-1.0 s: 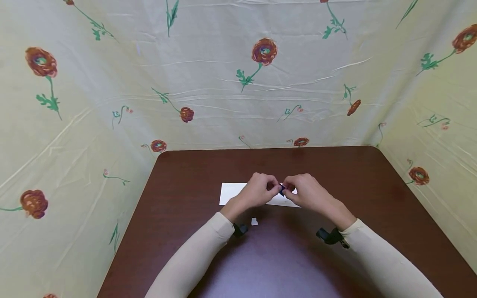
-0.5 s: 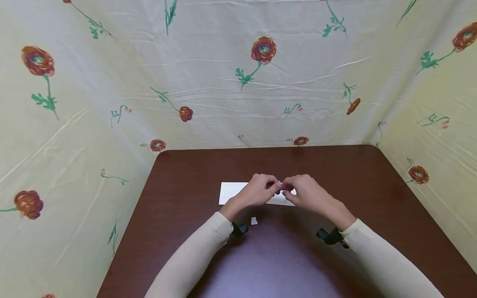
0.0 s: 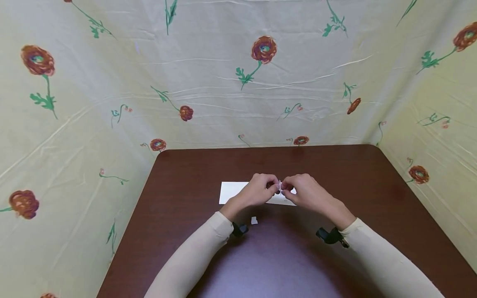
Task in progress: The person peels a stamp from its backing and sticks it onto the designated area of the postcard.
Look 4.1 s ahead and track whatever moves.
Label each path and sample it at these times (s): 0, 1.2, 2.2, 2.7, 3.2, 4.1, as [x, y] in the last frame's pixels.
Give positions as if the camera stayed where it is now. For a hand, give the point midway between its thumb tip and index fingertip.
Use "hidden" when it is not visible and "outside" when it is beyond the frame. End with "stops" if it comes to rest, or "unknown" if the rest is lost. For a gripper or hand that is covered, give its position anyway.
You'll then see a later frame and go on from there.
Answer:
white stamp backing paper: [281, 187] [284, 189] [290, 188] [288, 197] [285, 211] [285, 220]
right hand: [274, 191] [277, 190] [287, 188] [285, 196] [282, 208] [283, 216]

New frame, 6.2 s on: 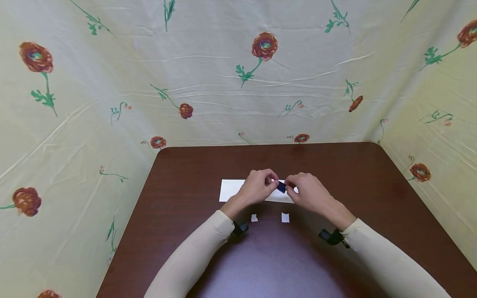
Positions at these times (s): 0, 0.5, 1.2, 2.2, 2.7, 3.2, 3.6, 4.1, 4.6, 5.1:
blue postage stamp: [282, 187] [286, 183] [297, 178] [301, 181] [300, 185] stops
left hand: [270, 182] [274, 180] [285, 175] [290, 180] [289, 183] stops
right hand: [279, 187] [284, 181] [294, 176] [297, 181] [296, 185] stops

